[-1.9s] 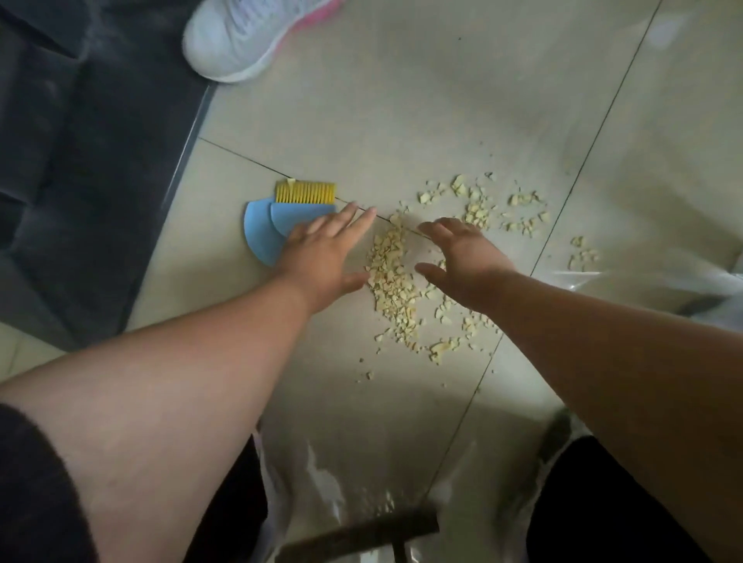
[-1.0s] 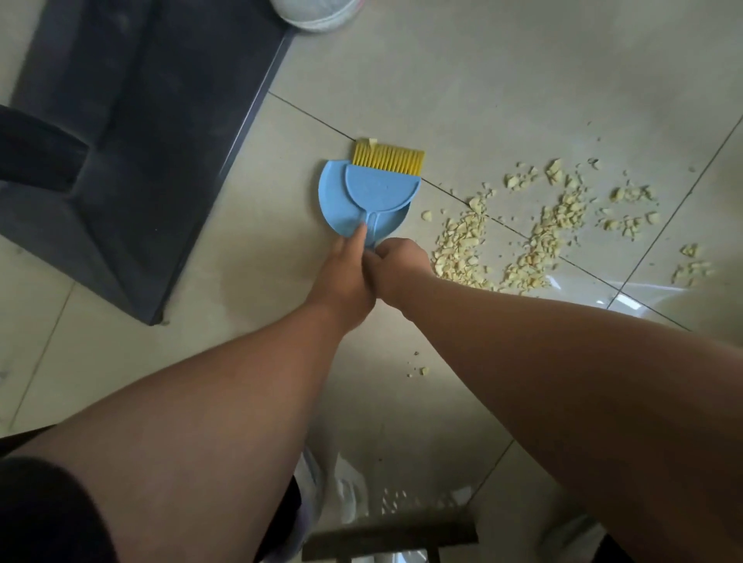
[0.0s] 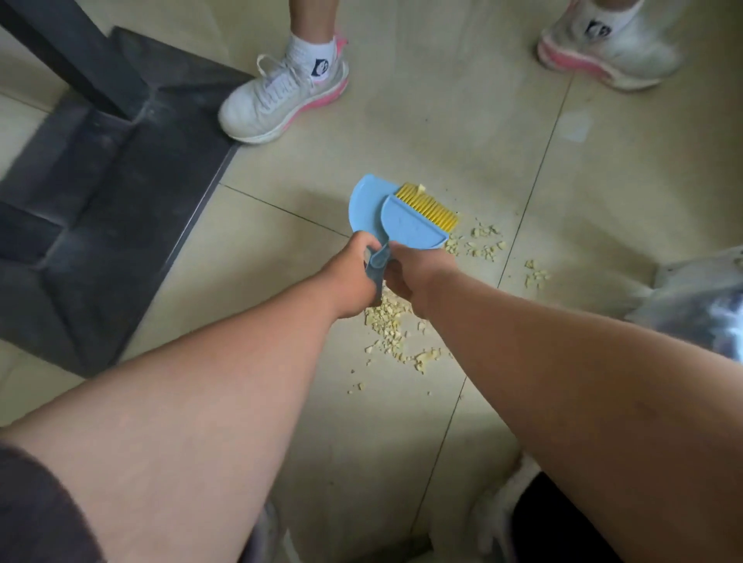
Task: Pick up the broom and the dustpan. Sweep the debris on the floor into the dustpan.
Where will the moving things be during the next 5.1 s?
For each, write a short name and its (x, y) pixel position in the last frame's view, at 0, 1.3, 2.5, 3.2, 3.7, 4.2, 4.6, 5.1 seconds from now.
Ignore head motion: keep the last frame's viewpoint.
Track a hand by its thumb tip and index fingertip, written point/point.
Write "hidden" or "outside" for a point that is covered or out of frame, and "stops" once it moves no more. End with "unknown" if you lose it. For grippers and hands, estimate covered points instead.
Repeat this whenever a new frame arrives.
small blue dustpan: (374, 209) (324, 254) (319, 295) (301, 273) (301, 273) (297, 276) (303, 266) (312, 261)
blue hand broom with yellow bristles: (417, 219) (511, 238) (434, 257) (525, 188) (470, 206) (397, 246) (463, 203) (487, 165)
pile of pale yellow flakes: (401, 319) (401, 319) (407, 297) (400, 296) (400, 296) (391, 296) (396, 292) (396, 292)
left hand: (377, 285)/(379, 259) (282, 271)/(280, 253) (280, 305)/(288, 304) (257, 287)/(271, 282) (259, 286)/(273, 281) (254, 291)/(269, 287) (261, 282)/(277, 274) (274, 281)/(286, 278)
right hand: (384, 252)/(387, 260) (541, 246)/(530, 249) (459, 267)/(454, 274) (541, 209)/(534, 195) (487, 206)/(468, 202) (417, 253)/(396, 245) (483, 204)/(464, 197) (500, 173)/(484, 162)

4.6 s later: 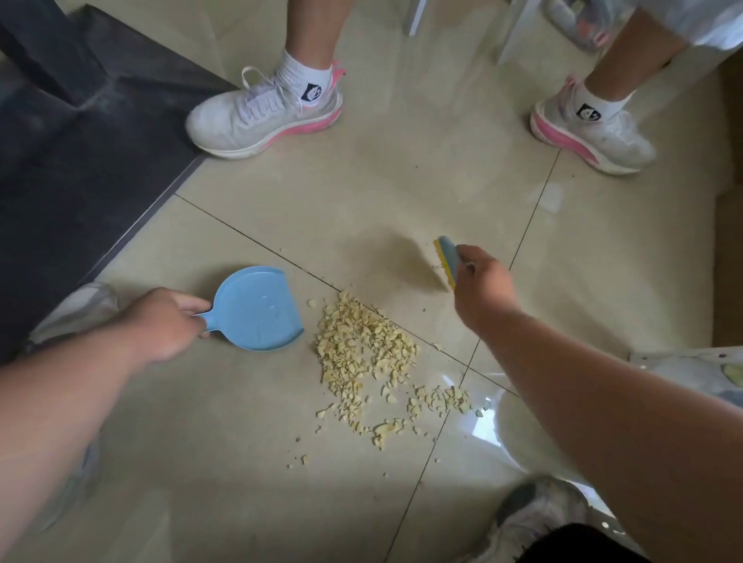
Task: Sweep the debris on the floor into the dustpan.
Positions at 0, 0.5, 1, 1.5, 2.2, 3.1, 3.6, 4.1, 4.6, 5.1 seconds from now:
small blue dustpan: (255, 308) (268, 303) (258, 318) (247, 324) (244, 331) (243, 301) (236, 322) (207, 318) (224, 329) (215, 346)
blue hand broom with yellow bristles: (447, 261) (473, 223) (353, 275) (370, 257) (320, 313) (394, 242) (343, 313) (266, 233) (324, 312) (304, 364)
pile of pale yellow flakes: (361, 351) (361, 351) (357, 352) (359, 354) (343, 374) (362, 354) (344, 363) (348, 353) (339, 371) (364, 338)
left hand: (201, 320)/(223, 313) (218, 319)/(232, 318) (206, 332)/(217, 335) (198, 339)/(208, 331) (193, 341)/(207, 333) (193, 307)/(209, 305) (184, 331)/(201, 331) (155, 333)/(171, 328) (172, 342)/(189, 341) (163, 347)/(173, 333)
right hand: (470, 268)/(450, 256) (489, 236)/(473, 221) (373, 289)/(348, 273) (394, 267)/(374, 252) (347, 339)/(309, 323) (413, 252)/(395, 234) (368, 338)/(330, 311) (300, 246)/(263, 224) (360, 334)/(319, 321) (328, 354)/(316, 338)

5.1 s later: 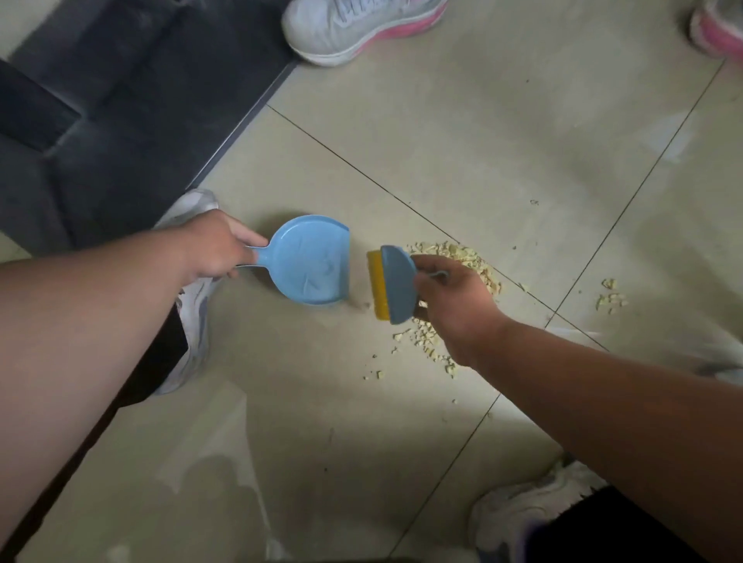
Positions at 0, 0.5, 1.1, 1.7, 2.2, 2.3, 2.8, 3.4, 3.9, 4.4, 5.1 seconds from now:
small blue dustpan: (308, 259) (308, 285) (308, 249) (303, 252) (318, 271) (328, 286) (347, 314) (355, 334) (362, 353) (364, 343) (355, 323)
blue hand broom with yellow bristles: (394, 284) (394, 332) (367, 320) (353, 341) (431, 327) (435, 365) (448, 357) (501, 384) (497, 333) (536, 333) (614, 346)
pile of pale yellow flakes: (459, 265) (443, 276) (445, 272) (443, 281) (444, 270) (445, 280) (444, 280) (452, 287) stops
left hand: (263, 253)/(272, 241) (259, 268)/(272, 258) (260, 242)/(271, 230) (252, 237)/(263, 226) (278, 261)/(284, 252) (289, 273)/(294, 263) (299, 311)/(297, 318) (309, 332)/(299, 341) (319, 349)/(306, 353) (321, 337)/(310, 344) (301, 325)/(299, 334)
right hand: (420, 277)/(408, 261) (420, 320)/(408, 312) (396, 307)/(385, 302) (377, 332)/(369, 325) (456, 313)/(447, 307) (459, 345)/(447, 340) (466, 333)/(451, 334) (504, 356)/(488, 362) (500, 308)/(484, 313) (573, 316)/(554, 311) (640, 344)/(625, 351)

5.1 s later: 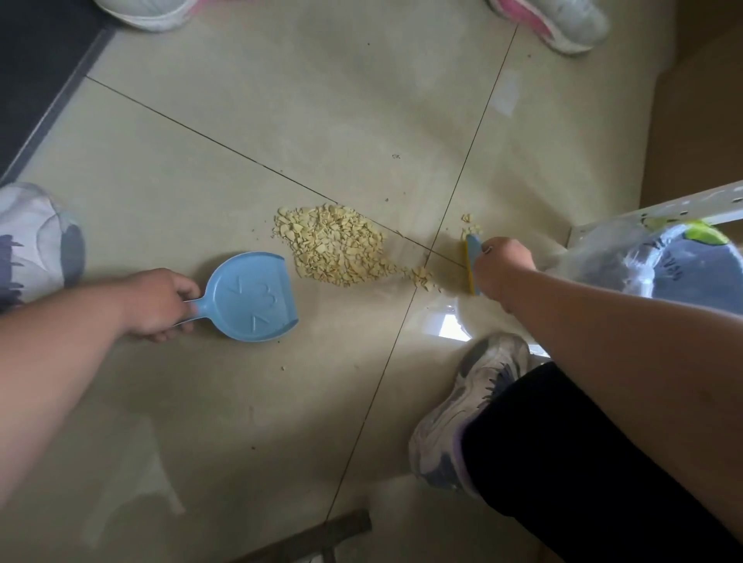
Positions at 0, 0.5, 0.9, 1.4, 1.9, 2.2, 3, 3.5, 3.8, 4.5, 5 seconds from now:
small blue dustpan: (250, 297) (259, 291) (256, 278) (263, 278) (263, 280) (241, 285) (245, 287) (241, 288) (223, 294) (232, 281) (237, 278)
blue hand broom with yellow bristles: (472, 263) (388, 277) (443, 239) (512, 214) (398, 231) (406, 223) (372, 246) (442, 265) (381, 283) (439, 198) (358, 240)
left hand: (189, 312)/(189, 321) (199, 308)/(204, 314) (198, 301)/(201, 310) (211, 296)/(210, 308) (215, 296)/(213, 307) (188, 302)/(186, 312) (199, 305)/(190, 317) (182, 306)/(186, 314) (165, 312)/(167, 320) (180, 305)/(175, 318) (186, 300)/(181, 312)
right hand: (489, 256)/(481, 266) (415, 277)/(394, 279) (471, 233)/(458, 226) (535, 215)/(530, 205) (424, 230)/(412, 225) (436, 211)/(422, 210) (394, 240)/(388, 244) (461, 259)/(454, 263) (399, 280)/(391, 284) (454, 184)/(453, 194) (380, 248)/(379, 249)

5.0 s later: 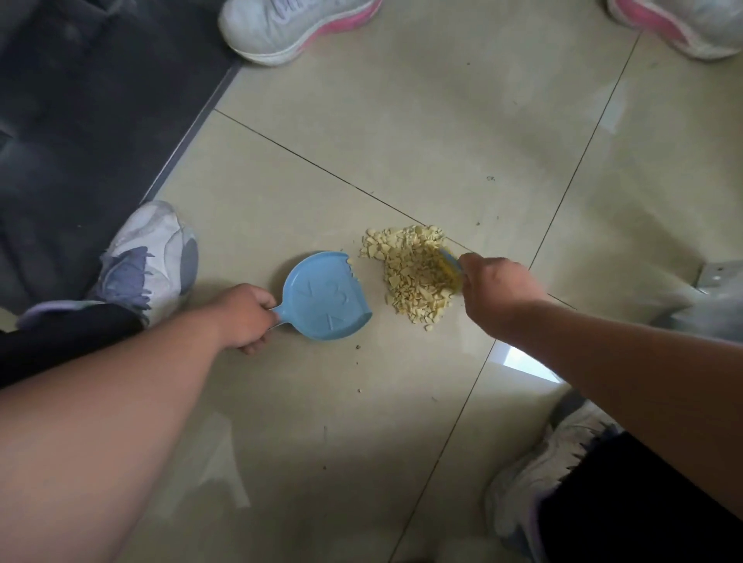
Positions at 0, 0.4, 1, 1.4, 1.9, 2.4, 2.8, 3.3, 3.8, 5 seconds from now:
small blue dustpan: (324, 296) (315, 296) (319, 297) (320, 297) (316, 297) (306, 291) (310, 289) (329, 285) (348, 285) (337, 288)
blue hand broom with yellow bristles: (449, 268) (435, 186) (398, 258) (453, 146) (392, 202) (391, 196) (375, 266) (477, 229) (428, 254) (381, 264)
pile of pale yellow flakes: (414, 272) (414, 271) (414, 287) (414, 279) (414, 279) (414, 279) (405, 290) (417, 281) (406, 279) (350, 293)
left hand: (277, 315)/(272, 326) (260, 314)/(263, 325) (268, 314)/(268, 324) (272, 313)/(264, 322) (272, 313)/(261, 320) (264, 303)/(253, 315) (263, 299)/(258, 310) (284, 290)/(278, 301) (301, 291)/(301, 301) (293, 301)/(289, 316)
right hand: (474, 278)/(472, 279) (461, 193)/(452, 194) (438, 278)/(415, 276) (477, 158)/(470, 150) (416, 219)/(397, 210) (428, 215)/(407, 202) (411, 285)/(389, 285) (495, 237)/(489, 235) (441, 264)/(439, 269) (404, 249)/(386, 256)

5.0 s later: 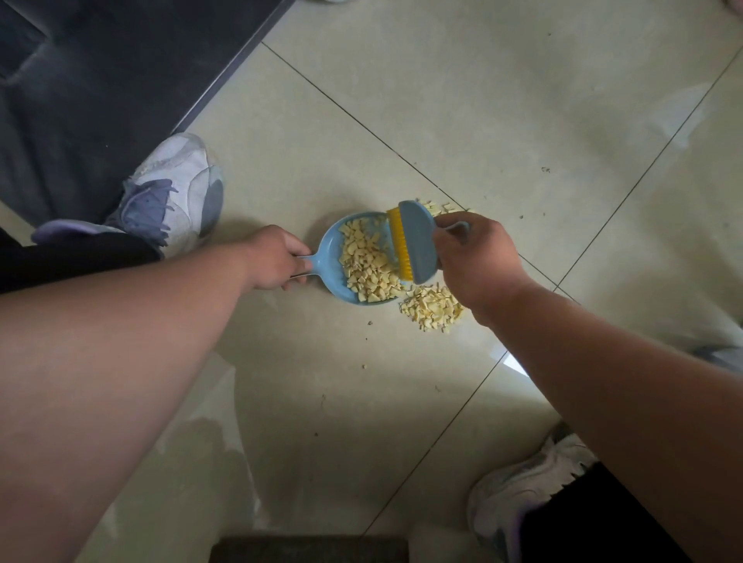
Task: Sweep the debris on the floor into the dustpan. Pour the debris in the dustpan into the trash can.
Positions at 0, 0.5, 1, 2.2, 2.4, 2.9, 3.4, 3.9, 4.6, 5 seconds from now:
small blue dustpan: (359, 259) (336, 235) (342, 223) (358, 227) (371, 219) (482, 158) outside outside outside outside
blue hand broom with yellow bristles: (413, 241) (518, 200) (489, 197) (383, 209) (425, 198) (589, 150) outside outside outside outside
pile of pale yellow flakes: (370, 266) (346, 240) (348, 230) (354, 238) (363, 230) (459, 172) outside outside outside outside
left hand: (312, 264)/(305, 278) (286, 241)/(289, 254) (288, 229)/(283, 243) (313, 237)/(316, 249) (317, 233)/(323, 237) (405, 173)/(411, 177) (684, 59)/(683, 81) outside outside outside
right hand: (441, 230)/(421, 234) (555, 199)/(532, 196) (514, 194)/(502, 211) (409, 213)/(393, 219) (457, 194)/(438, 190) (675, 116)/(662, 125) outside outside outside outside

